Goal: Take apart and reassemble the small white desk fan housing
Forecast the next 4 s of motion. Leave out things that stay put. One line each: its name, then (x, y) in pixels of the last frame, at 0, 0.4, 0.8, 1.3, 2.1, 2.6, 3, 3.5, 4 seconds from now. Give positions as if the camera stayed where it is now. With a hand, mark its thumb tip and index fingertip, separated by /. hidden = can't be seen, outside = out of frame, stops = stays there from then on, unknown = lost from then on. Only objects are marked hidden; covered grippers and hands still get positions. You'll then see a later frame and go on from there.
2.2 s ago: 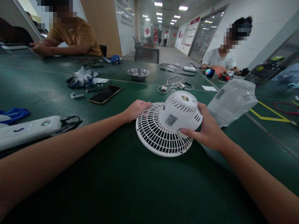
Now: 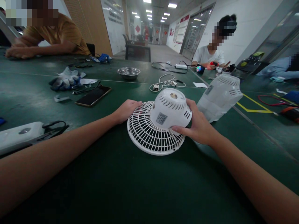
white domed motor cover with label: (171, 110) (172, 110) (172, 110) (172, 109) (190, 97) (173, 111) stops
left hand: (143, 103)/(143, 111) (144, 103)/(144, 110) (146, 103)/(146, 109) (146, 102)/(145, 109) (146, 102)/(144, 110) (141, 109)/(144, 111) (143, 106)/(144, 111) (143, 104)/(142, 113) (140, 106)/(144, 112)
right hand: (172, 130)/(177, 100) (173, 130)/(179, 99) (173, 129)/(179, 99) (173, 129)/(180, 98) (185, 117)/(200, 93) (174, 129)/(182, 95) (175, 129)/(178, 102) (177, 130)/(177, 105) (177, 134)/(180, 99)

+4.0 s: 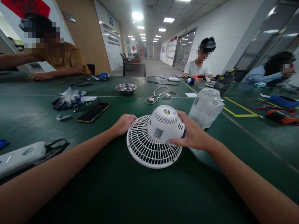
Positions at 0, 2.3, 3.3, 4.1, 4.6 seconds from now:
round white fan grille with motor: (154, 141) (161, 123) stops
left hand: (137, 119)/(140, 124) (144, 121)/(143, 126) stops
right hand: (170, 143)/(170, 112) (180, 118)/(181, 107) (199, 110)/(217, 99) (198, 109)/(215, 97) (196, 110)/(213, 96)

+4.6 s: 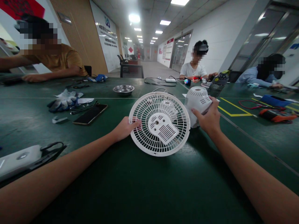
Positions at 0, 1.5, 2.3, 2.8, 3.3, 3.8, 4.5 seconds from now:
right hand: (193, 110)/(208, 97) (190, 111)/(204, 98) (190, 111)/(204, 98) (189, 111)/(204, 98) (189, 111)/(204, 97) (194, 110)/(210, 96) (197, 109)/(215, 98)

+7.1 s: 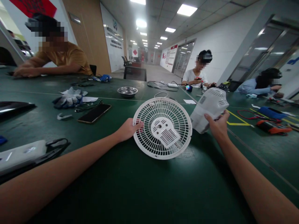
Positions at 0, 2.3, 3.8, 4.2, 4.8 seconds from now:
tall white vented fan base housing: (209, 110) (209, 117) stops

